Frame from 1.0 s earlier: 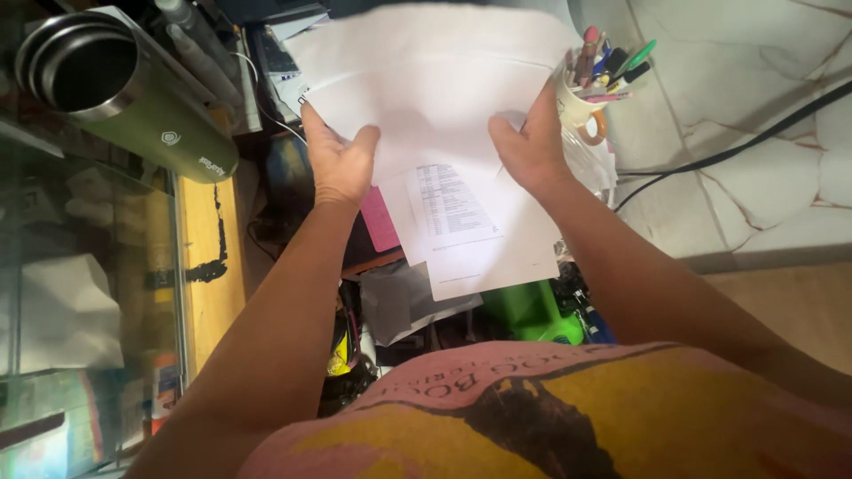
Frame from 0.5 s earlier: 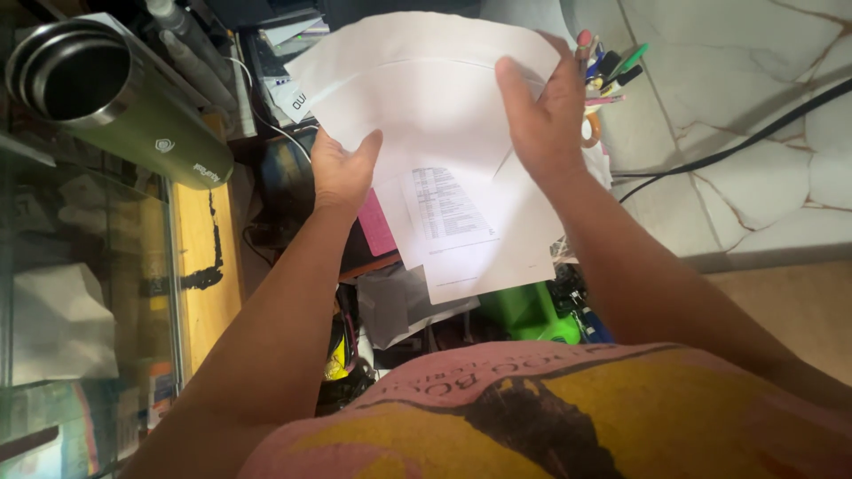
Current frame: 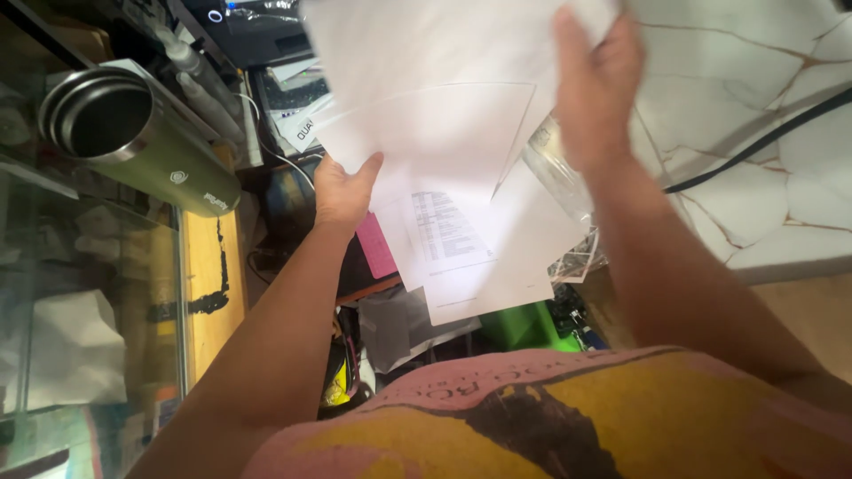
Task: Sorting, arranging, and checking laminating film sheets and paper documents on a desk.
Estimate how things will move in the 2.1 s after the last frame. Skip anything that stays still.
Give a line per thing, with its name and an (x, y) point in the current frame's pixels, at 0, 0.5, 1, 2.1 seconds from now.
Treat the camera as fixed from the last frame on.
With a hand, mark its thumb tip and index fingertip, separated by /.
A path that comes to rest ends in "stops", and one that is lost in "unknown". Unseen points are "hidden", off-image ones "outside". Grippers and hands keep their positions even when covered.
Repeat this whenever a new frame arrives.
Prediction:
stack of white sheets: (406, 133) (327, 133) (341, 113) (444, 183)
translucent white sheet: (466, 60) (564, 100) (520, 203) (539, 248)
left hand: (380, 157)/(368, 141) (300, 155)/(283, 133) (305, 125)/(288, 99) (387, 160)/(395, 152)
right hand: (566, 18)/(567, 7) (679, 57)/(691, 25) (601, 157)/(599, 137) (555, 95)/(511, 95)

